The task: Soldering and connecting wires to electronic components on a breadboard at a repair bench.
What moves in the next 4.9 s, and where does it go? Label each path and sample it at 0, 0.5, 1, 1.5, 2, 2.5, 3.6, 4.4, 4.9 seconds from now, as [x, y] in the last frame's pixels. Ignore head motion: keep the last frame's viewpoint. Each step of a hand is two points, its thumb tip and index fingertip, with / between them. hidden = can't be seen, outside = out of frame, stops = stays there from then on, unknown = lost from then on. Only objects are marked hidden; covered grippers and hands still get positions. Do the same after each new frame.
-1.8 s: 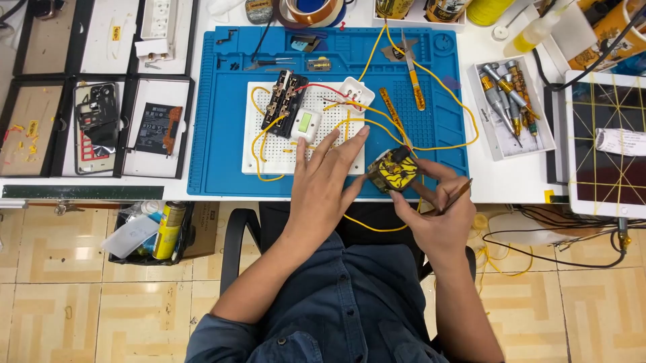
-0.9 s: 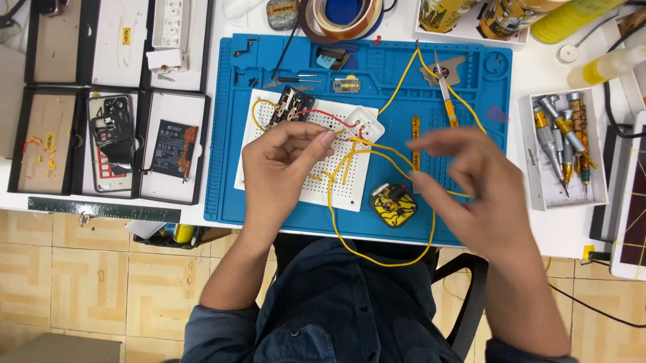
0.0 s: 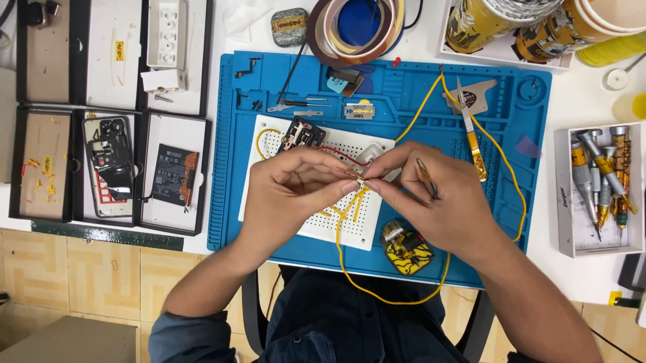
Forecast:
metal tweezers with amber taped end: [427, 178] [432, 164] [421, 142] [405, 175] [393, 191] [402, 208] [400, 180] [402, 185] [403, 188]
long yellow wire: [362, 185] [366, 180] [423, 267] outside outside outside [368, 354] [370, 361] [369, 353]
left hand: [354, 191]/[347, 169] [349, 184]/[353, 170] [354, 225]/[369, 217] [369, 258]/[385, 260] [347, 255]/[372, 263] [370, 274]/[393, 267] [358, 229]/[323, 217] [339, 230]/[346, 220] [334, 219]/[345, 212]
right hand: [375, 187]/[423, 201] [380, 181]/[426, 192] [378, 196]/[435, 193] [378, 223]/[430, 212] [375, 230]/[427, 218] [378, 233]/[429, 247] [362, 210]/[411, 222] [361, 208]/[413, 226] [361, 210]/[414, 229]

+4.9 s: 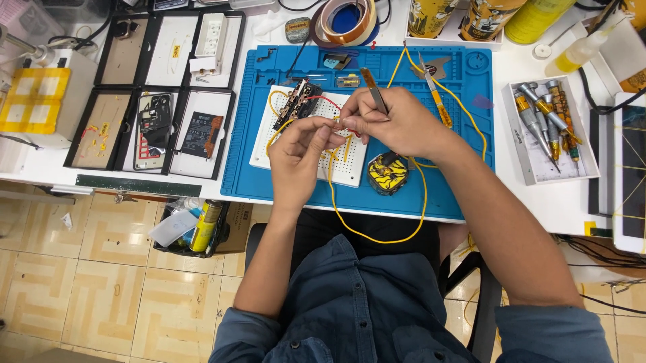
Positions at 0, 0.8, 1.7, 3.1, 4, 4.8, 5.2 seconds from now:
metal tweezers with amber taped end: [374, 93] [376, 85] [365, 111] [364, 116] [373, 104] [393, 104] [385, 108]
long yellow wire: [337, 122] [339, 121] [342, 151] [341, 148] [345, 138] [345, 137] [340, 135]
left hand: [325, 128]/[334, 123] [325, 129]/[329, 121] [332, 154]/[340, 153] [324, 150]/[335, 148] [333, 145]/[321, 128] [338, 151]/[333, 143] [332, 142]/[322, 136]
right hand: [346, 120]/[386, 126] [347, 121]/[385, 126] [343, 139]/[383, 134] [342, 137]/[381, 140] [346, 125]/[386, 131] [352, 130]/[397, 125] [348, 130]/[391, 127]

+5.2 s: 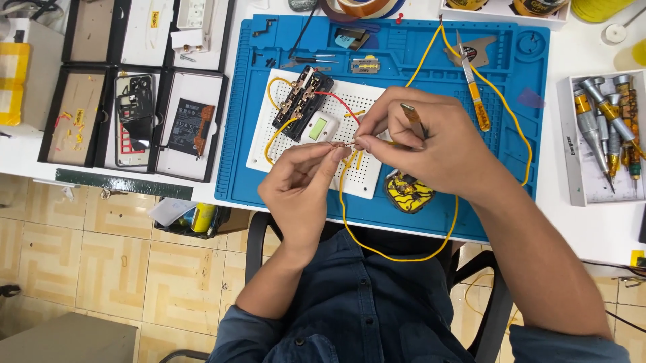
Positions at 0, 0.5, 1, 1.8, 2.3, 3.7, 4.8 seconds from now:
metal tweezers with amber taped end: [414, 121] [417, 112] [419, 126] [411, 109] [417, 97] [410, 107] [408, 94]
long yellow wire: [353, 148] [359, 139] [361, 140] [353, 161] [357, 151] [366, 138] [357, 137]
left hand: [342, 155]/[330, 146] [351, 154]/[345, 156] [348, 157]/[344, 145] [329, 163]/[344, 154] [326, 143]/[325, 138] [340, 154]/[344, 146] [337, 151]/[346, 142]
right hand: [363, 143]/[421, 149] [365, 142]/[419, 153] [365, 138]/[427, 154] [364, 155]/[421, 150] [367, 141]/[419, 154] [367, 148]/[416, 151] [359, 139]/[368, 131]

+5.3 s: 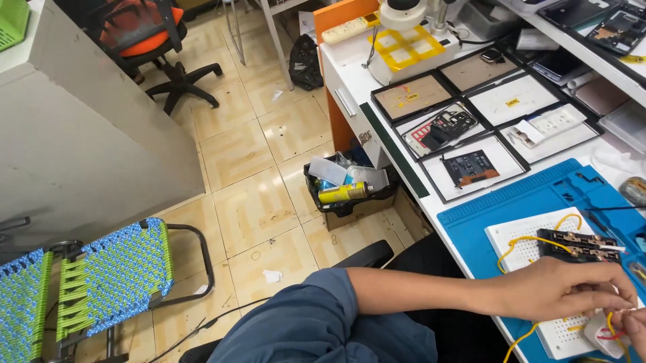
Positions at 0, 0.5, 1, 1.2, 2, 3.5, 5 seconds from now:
long yellow wire: [611, 321] [615, 331] [631, 332] [634, 333] [640, 333] [639, 338] [642, 342]
left hand: [613, 304]/[627, 301] [633, 306]/[642, 307] [630, 306]/[618, 305] [626, 309]/[609, 313] [624, 323]/[636, 320] [619, 327]/[624, 321] [614, 327]/[640, 335]

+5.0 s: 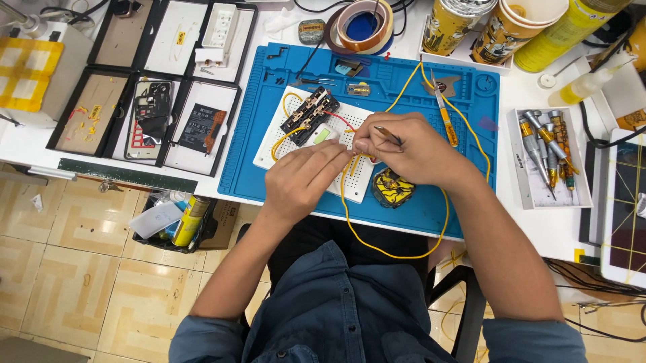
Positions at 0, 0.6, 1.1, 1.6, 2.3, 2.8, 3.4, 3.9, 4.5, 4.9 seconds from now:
metal tweezers with amber taped end: [389, 136] [414, 112] [402, 108] [399, 104] [403, 102] [400, 116] [393, 123] [398, 117] [388, 132] [398, 115]
long yellow wire: [355, 154] [357, 133] [356, 133] [355, 135] [355, 137] [352, 137] [353, 141] [356, 144] [358, 157] [360, 139]
left hand: [343, 159]/[352, 150] [330, 159]/[337, 160] [337, 150]/[323, 123] [349, 138]/[349, 131] [344, 133]/[350, 129] [343, 136]/[342, 131] [342, 137]/[349, 132] [328, 118]/[336, 117] [353, 154]/[359, 152] [356, 140]/[357, 130]
right hand: [355, 142]/[398, 156] [369, 118]/[408, 143] [366, 130]/[403, 143] [365, 134]/[402, 140] [362, 139]/[402, 142] [362, 134]/[400, 145] [362, 133]/[400, 149] [362, 132]/[400, 148] [357, 142]/[398, 151] [363, 130]/[401, 145]

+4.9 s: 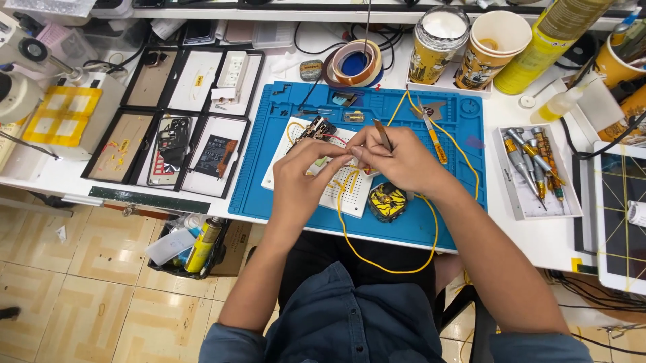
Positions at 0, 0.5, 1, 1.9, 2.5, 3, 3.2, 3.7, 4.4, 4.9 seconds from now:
metal tweezers with amber taped end: [384, 136] [382, 139] [385, 135] [388, 140] [388, 139] [374, 152] [387, 141] [383, 143] [396, 134] [397, 139]
left hand: [348, 159]/[348, 150] [342, 162]/[357, 156] [351, 167]/[347, 163] [346, 165]/[345, 159] [341, 164]/[345, 157] [337, 169]/[345, 169] [338, 158]/[336, 130] [348, 160]/[352, 152] [349, 175]/[331, 150] [358, 160]/[349, 151]

